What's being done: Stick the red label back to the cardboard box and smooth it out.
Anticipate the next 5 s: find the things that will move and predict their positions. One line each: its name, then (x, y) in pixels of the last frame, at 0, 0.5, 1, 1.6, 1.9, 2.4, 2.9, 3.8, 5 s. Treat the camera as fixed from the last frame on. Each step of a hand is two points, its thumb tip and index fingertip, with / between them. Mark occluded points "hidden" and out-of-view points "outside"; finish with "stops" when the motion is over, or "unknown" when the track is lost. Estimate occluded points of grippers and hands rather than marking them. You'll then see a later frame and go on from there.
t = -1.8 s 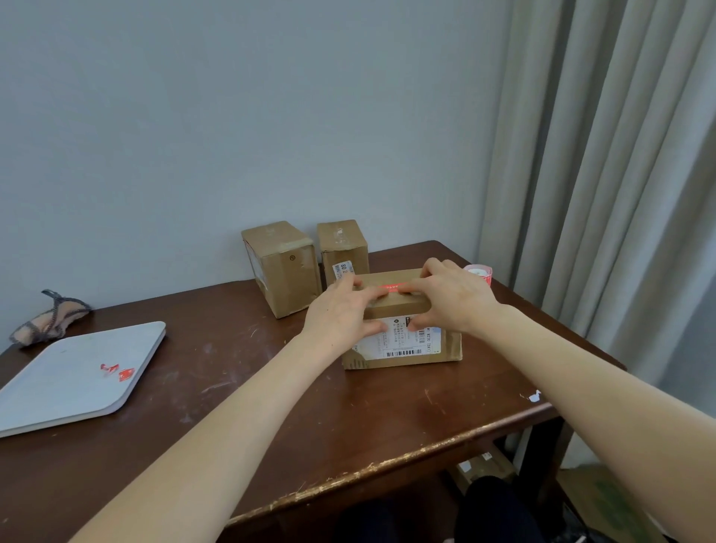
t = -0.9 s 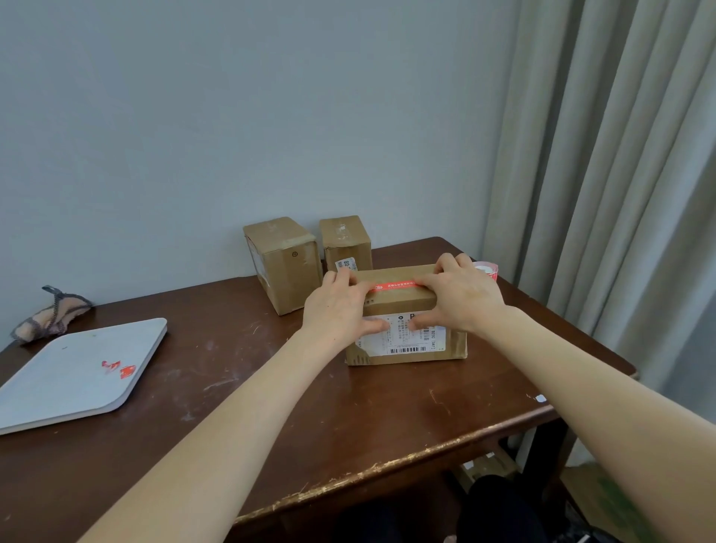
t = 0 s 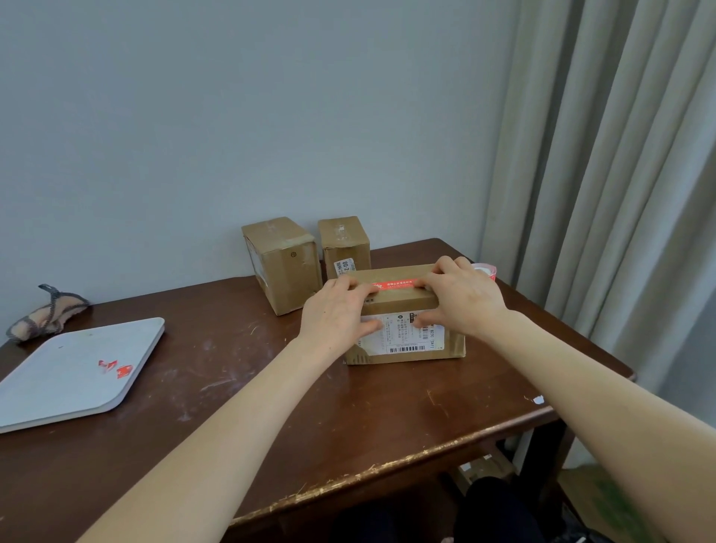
cardboard box with large white shipping label: (404, 316) (404, 316) (404, 315) (405, 315) (405, 315) (405, 315) (406, 315) (408, 264) (407, 270)
left hand: (384, 316)/(376, 277) (385, 315)/(366, 283) (382, 316)/(373, 278) (382, 314)/(381, 272) (383, 314)/(374, 278) (381, 314)/(368, 279) (378, 320)/(373, 277) (362, 236)/(364, 243) (383, 277)/(354, 236)
right hand: (407, 319)/(412, 280) (409, 321)/(421, 282) (405, 324)/(410, 277) (412, 318)/(413, 275) (412, 317)/(415, 277) (414, 318)/(420, 276) (421, 320)/(431, 276) (442, 226)/(455, 258) (446, 235)/(458, 254)

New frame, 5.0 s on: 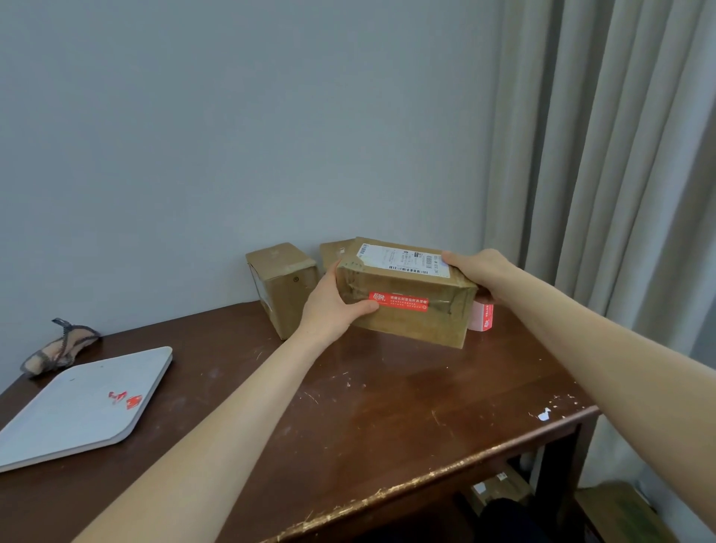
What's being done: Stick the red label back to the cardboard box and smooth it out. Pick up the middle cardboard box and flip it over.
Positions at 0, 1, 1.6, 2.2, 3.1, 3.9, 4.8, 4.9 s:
cardboard box with large white shipping label: (405, 291) (434, 237) (419, 258) stops
cardboard box with small white end sticker: (335, 254) (335, 254) (335, 254) (335, 254) (343, 271) (378, 318) stops
left hand: (382, 300)/(352, 260) (417, 226)/(409, 229) (412, 247)/(390, 251) (388, 258)/(388, 250) (335, 268)/(335, 278) (332, 296)/(311, 277) (324, 301)/(326, 301) (325, 302)/(328, 301)
right hand: (441, 256)/(455, 273) (470, 233)/(477, 221) (452, 257)/(449, 249) (441, 240)/(447, 226) (340, 285)/(364, 257) (402, 293)/(409, 288) (422, 290)/(421, 296) (422, 290)/(422, 295)

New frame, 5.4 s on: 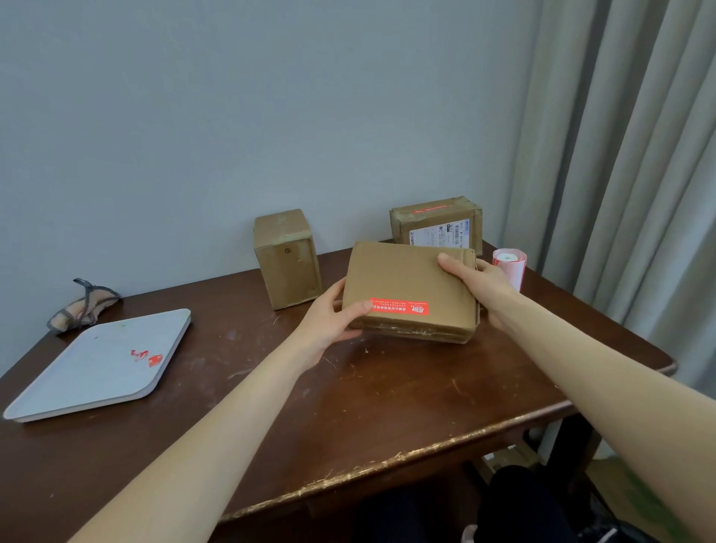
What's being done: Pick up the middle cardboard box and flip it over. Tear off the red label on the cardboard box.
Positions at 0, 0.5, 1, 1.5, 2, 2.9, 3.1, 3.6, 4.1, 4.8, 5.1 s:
cardboard box with small white end sticker: (411, 291) (407, 295) (405, 286) (398, 322) (393, 325) stops
red label sticker: (399, 307) (399, 313) (401, 308) (414, 303) stops
left hand: (374, 304)/(355, 277) (362, 283)/(331, 244) (376, 277)/(357, 234) (379, 289)/(372, 277) (412, 282)/(419, 278) (413, 285)/(423, 289) (416, 285)/(420, 284) (419, 279)/(418, 290) (418, 278)/(417, 291) (416, 273)/(414, 288) (415, 271)/(413, 285)
right hand: (438, 255)/(448, 260) (428, 256)/(437, 261) (425, 264)/(431, 262) (428, 273)/(428, 281) (428, 266)/(424, 274) stops

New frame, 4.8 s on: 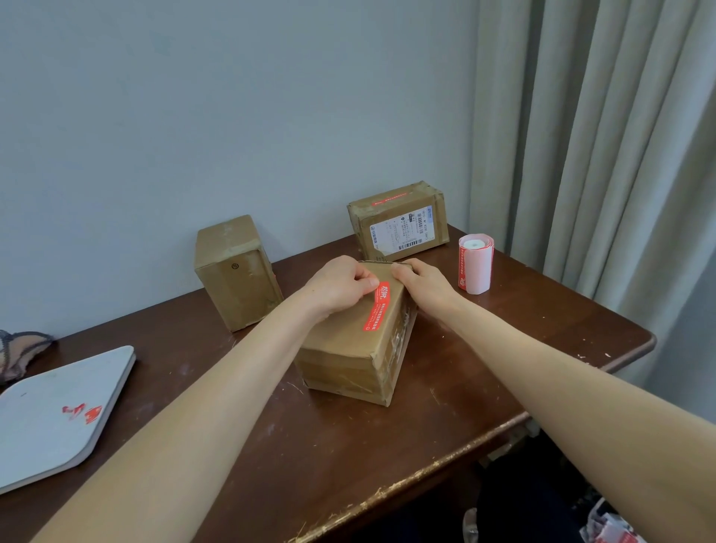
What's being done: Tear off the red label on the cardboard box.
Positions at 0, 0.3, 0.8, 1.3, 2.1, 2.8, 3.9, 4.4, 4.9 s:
cardboard box with small white end sticker: (358, 335) (357, 334) (357, 334) (357, 335) (357, 334) (354, 334) (344, 295) (348, 309) (359, 316)
red label sticker: (379, 307) (378, 305) (378, 304) (378, 303) (379, 293) (373, 266) (444, 250) (393, 211) (367, 225)
left hand: (378, 276)/(378, 292) (376, 274)/(377, 289) (375, 274)/(377, 289) (375, 273)/(377, 288) (369, 263)/(376, 274) (349, 237)/(358, 244) (355, 256)/(314, 251) (310, 270)/(262, 290) (332, 280)/(307, 271)
right hand: (393, 263)/(388, 273) (393, 263)/(389, 272) (393, 263)/(388, 270) (393, 263)/(389, 270) (393, 263)/(389, 270) (366, 259)/(377, 270) (406, 273)/(436, 254) (376, 267)/(397, 224) (361, 220)/(374, 233)

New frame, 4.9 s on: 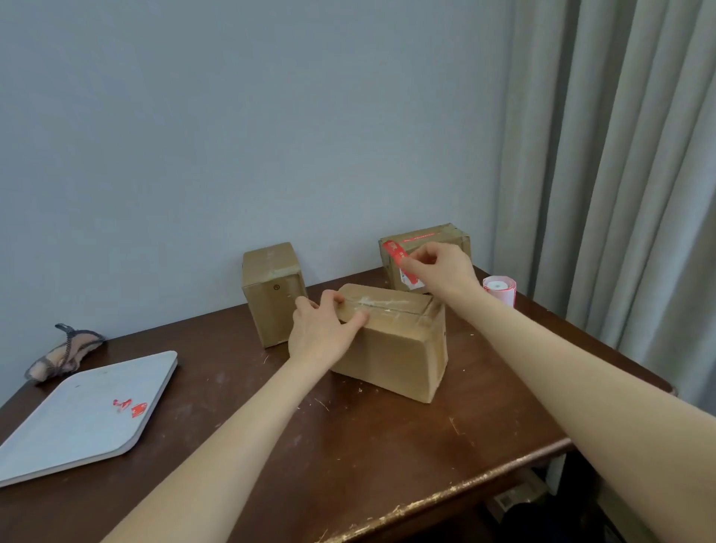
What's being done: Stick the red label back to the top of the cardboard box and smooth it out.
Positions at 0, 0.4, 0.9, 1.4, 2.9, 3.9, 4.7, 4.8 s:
cardboard box with small white end sticker: (387, 341) (397, 351) (397, 351) (399, 347) (405, 343) stops
red label sticker: (401, 260) (390, 291) (383, 279) (369, 275) (395, 308) stops
left hand: (365, 306)/(342, 296) (369, 284)/(354, 275) (362, 261)/(364, 269) (339, 263)/(343, 267) (378, 305)/(357, 282) (373, 301)/(357, 291) (393, 335)/(385, 297) (391, 336)/(379, 298)
right hand: (396, 255)/(406, 267) (385, 284)/(395, 294) (392, 286)/(388, 283) (401, 346)/(396, 299) (416, 293)/(430, 303) (410, 295)/(428, 294) (395, 340)/(398, 295) (399, 338)/(409, 294)

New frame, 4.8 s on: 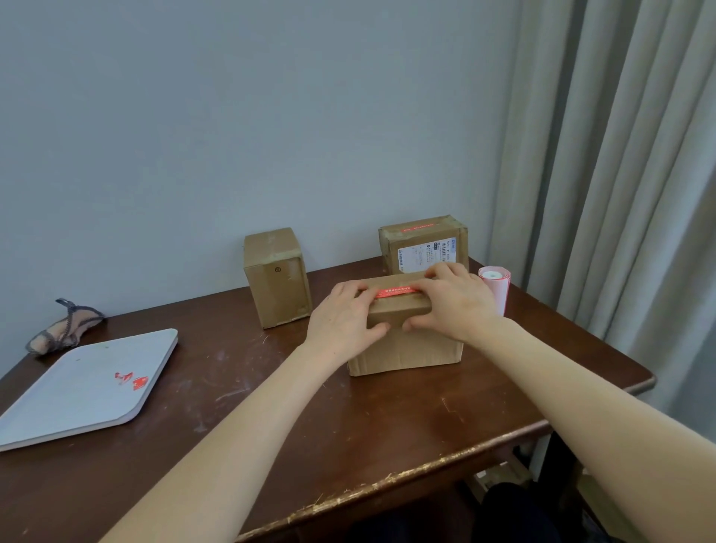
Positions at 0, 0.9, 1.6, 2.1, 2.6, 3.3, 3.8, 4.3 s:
left hand: (389, 318)/(378, 282) (381, 324)/(371, 287) (376, 324)/(373, 288) (391, 326)/(386, 278) (388, 323)/(372, 281) (378, 322)/(389, 284) stops
right hand: (397, 320)/(407, 279) (409, 321)/(417, 289) (410, 319)/(417, 287) (394, 325)/(393, 277) (405, 321)/(416, 275) (398, 321)/(390, 281) (395, 321)/(387, 281) (406, 321)/(420, 278)

